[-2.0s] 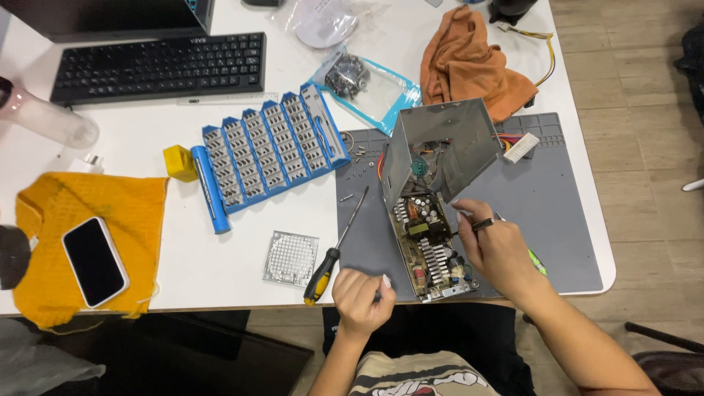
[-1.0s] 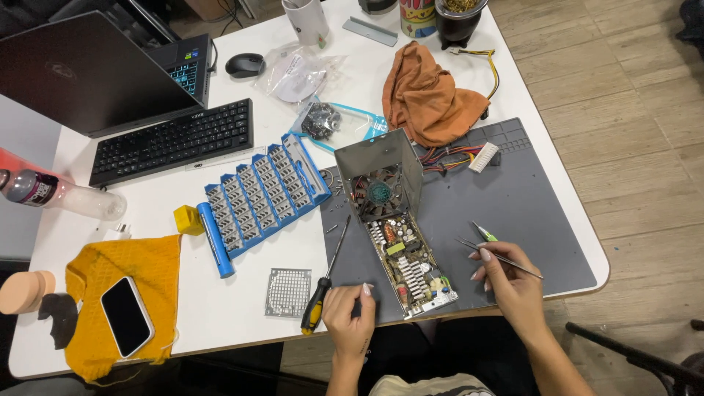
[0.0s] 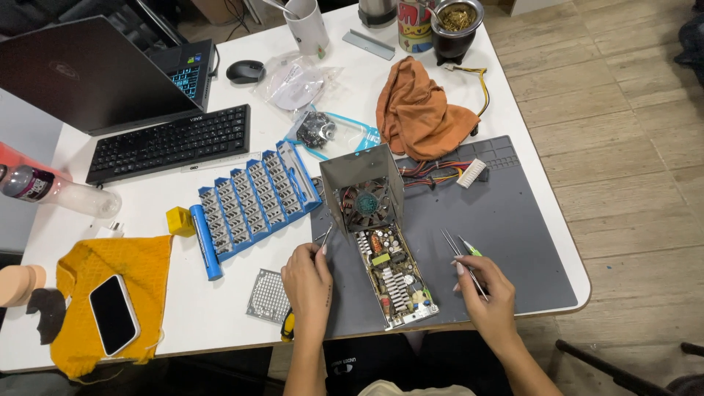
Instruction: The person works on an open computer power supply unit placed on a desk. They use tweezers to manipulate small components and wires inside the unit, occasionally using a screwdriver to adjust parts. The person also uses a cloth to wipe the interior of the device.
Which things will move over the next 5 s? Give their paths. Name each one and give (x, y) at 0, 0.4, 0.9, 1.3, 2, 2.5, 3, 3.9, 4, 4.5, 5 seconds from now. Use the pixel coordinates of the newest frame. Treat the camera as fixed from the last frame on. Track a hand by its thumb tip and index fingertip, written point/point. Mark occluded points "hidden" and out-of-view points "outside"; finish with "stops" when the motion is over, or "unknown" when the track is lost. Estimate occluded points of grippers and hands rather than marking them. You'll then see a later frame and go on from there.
metal tweezers: (465, 265) (449, 257) (437, 251) stops
black and yellow screwdriver: (307, 282) (293, 283) (342, 356) (373, 345) (386, 343) (405, 302) (430, 307) (494, 255) (494, 252) (373, 327) (338, 327)
left hand: (321, 249)/(319, 255) (297, 263)/(297, 262) (305, 354)/(316, 352) (311, 331)/(331, 318) (328, 283)/(332, 278) (328, 275)/(327, 272) (341, 216)/(336, 215) (199, 382)/(200, 385) (221, 381)/(213, 375) (291, 345)/(292, 353) (353, 344)/(356, 340)
right hand: (461, 270)/(456, 262) (451, 269)/(445, 255) (436, 317)/(425, 297) (398, 379)/(392, 342) (395, 382)/(382, 351) (419, 348)/(407, 324) (447, 355)/(435, 321) (492, 307)/(483, 282) (494, 303)/(486, 280) (404, 362)/(387, 342) (349, 387)/(345, 345)

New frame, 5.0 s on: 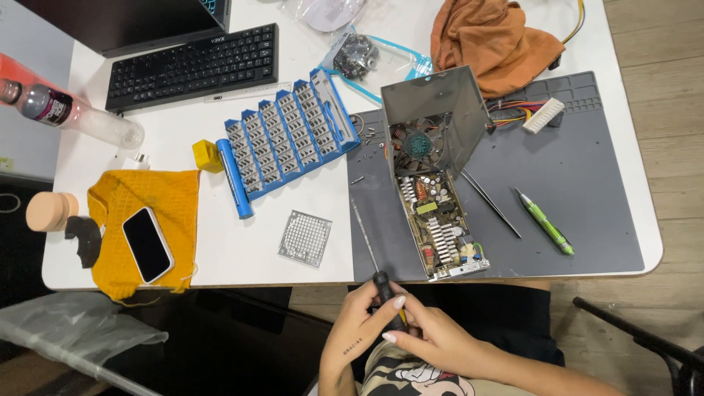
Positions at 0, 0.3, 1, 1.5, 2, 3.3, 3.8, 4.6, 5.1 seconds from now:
metal tweezers: (492, 205) (492, 205) (493, 208) (498, 174) (506, 166) (498, 104) outside (495, 205) (455, 162)
black and yellow screwdriver: (380, 277) (339, 240) (347, 225) stops
rust-orange cloth: (489, 44) (489, 44) (489, 44) (489, 44) (489, 44) (489, 44) (502, 17) (516, 199) (527, 193)
green craft knife: (546, 223) (546, 223) (546, 223) (570, 208) (583, 227) stops
left hand: (398, 295)/(399, 291) (355, 254)/(347, 270) (357, 231)/(345, 223) (360, 233)/(362, 227) stops
right hand: (390, 336)/(385, 294) (441, 322)/(433, 312) (502, 223)/(509, 217) (505, 216)/(503, 177) (517, 194)/(518, 174) (507, 103)/(507, 108) outside/(597, 19) (513, 226)/(495, 239) (460, 164)/(443, 179)

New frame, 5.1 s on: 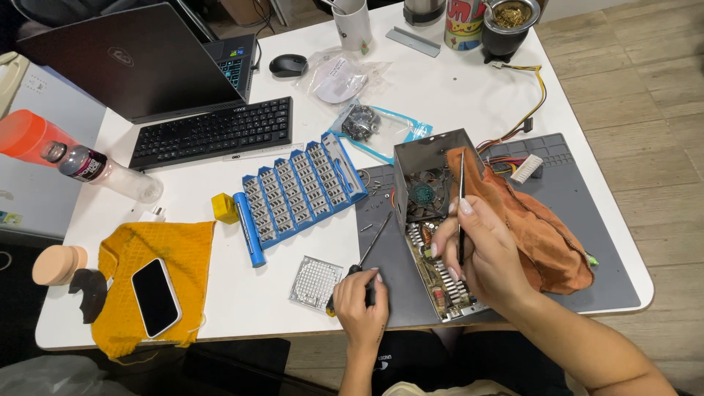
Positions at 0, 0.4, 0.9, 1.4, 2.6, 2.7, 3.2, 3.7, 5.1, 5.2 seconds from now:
metal tweezers: (461, 204) (459, 218) (466, 194) (461, 195) (465, 198) (467, 197) (462, 187) (472, 247) (468, 273) (462, 271)
rust-orange cloth: (526, 229) (525, 237) (531, 227) (524, 228) (514, 230) (516, 228) (499, 245) (485, 258) (497, 250) (499, 248)
left hand: (375, 278)/(377, 271) (376, 278)/(378, 272) (376, 278)/(378, 272) (375, 279)/(379, 273) (462, 242)/(460, 252) (465, 236)/(463, 251) (460, 226)/(456, 245) (462, 288)/(456, 305) (450, 296)/(453, 278) (442, 295)/(447, 278)
right hand: (466, 205)/(452, 218) (463, 218)/(452, 230) (471, 192)/(456, 207) (465, 192)/(451, 204) (476, 206)/(462, 212) (477, 205)/(461, 209) (577, 250)/(554, 265) (518, 245)/(528, 224) (506, 232)/(501, 225) (509, 229)/(505, 222)

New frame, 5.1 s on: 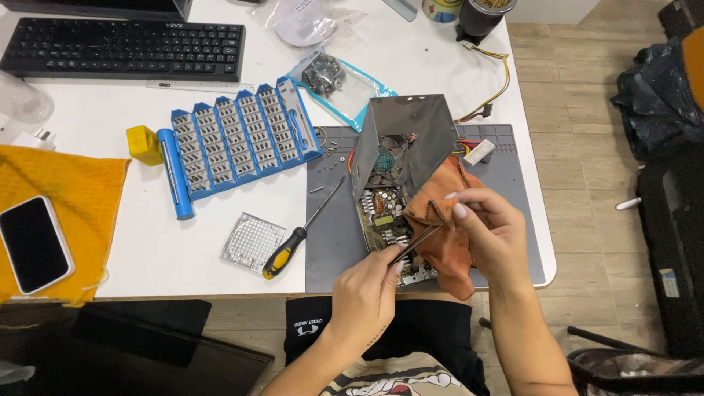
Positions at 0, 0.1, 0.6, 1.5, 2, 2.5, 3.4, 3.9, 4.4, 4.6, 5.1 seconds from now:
metal tweezers: (416, 243) (411, 240) (420, 237) (409, 245) (409, 249) (410, 255) (413, 262) stops
left hand: (395, 264)/(400, 247) (388, 263)/(395, 246) (391, 257)/(403, 236) (388, 259)/(400, 235) (392, 264)/(400, 236) (392, 265)/(401, 245) (394, 266)/(403, 260) (401, 272)/(410, 266) (401, 272)/(408, 262) stops
right hand: (457, 207)/(452, 199) (460, 204)/(457, 197) (462, 212)/(453, 213) (455, 227)/(451, 226) (455, 233)/(455, 231) (459, 242)/(453, 243) (467, 258)/(459, 255) (473, 271)/(470, 269) (471, 251)/(462, 250) (466, 249)/(462, 246) (461, 243)/(462, 240)

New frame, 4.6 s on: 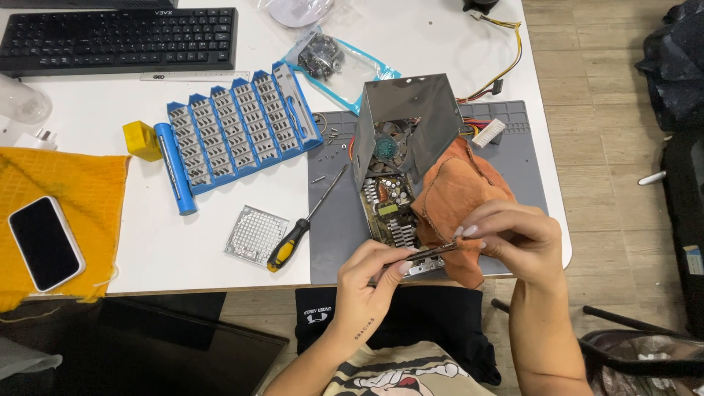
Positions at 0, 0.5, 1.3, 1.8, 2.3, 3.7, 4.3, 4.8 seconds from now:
metal tweezers: (422, 255) (420, 257) (420, 248) (417, 244) (420, 245) (414, 137) (407, 147) (427, 161)
left hand: (406, 264)/(413, 251) (407, 268)/(413, 251) (402, 264)/(410, 250) (399, 253)/(402, 238) (411, 256)/(403, 261) (411, 159)/(401, 174) (404, 171)/(398, 186) (427, 181)/(411, 198)
right hand: (475, 239)/(470, 236) (469, 232)/(470, 229) (455, 230)/(457, 223) (462, 232)/(459, 227) (467, 228)/(457, 223) (546, 217)/(519, 228) stops

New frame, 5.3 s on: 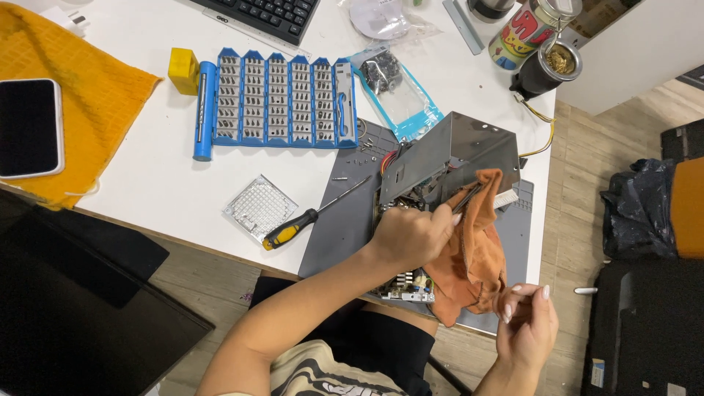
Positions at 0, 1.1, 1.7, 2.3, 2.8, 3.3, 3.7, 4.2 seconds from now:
metal tweezers: (462, 199) (473, 201) (465, 189) (467, 209) (480, 167) (486, 171) (488, 199) (426, 214)
rust-orange cloth: (470, 253) (470, 253) (468, 246) (468, 254) (472, 236) (476, 237) (481, 240) (465, 252)
left hand: (457, 218)/(435, 227) (466, 221)/(443, 225) (456, 208)/(437, 219) (457, 227)/(439, 234) (469, 191)/(455, 196) (476, 199)/(455, 210) (482, 221)/(457, 236) (427, 230)/(417, 251)
right hand: (544, 288)/(514, 292) (536, 287)/(509, 293) (527, 287)/(501, 293) (530, 291)/(503, 298) (535, 294)/(507, 301) stops

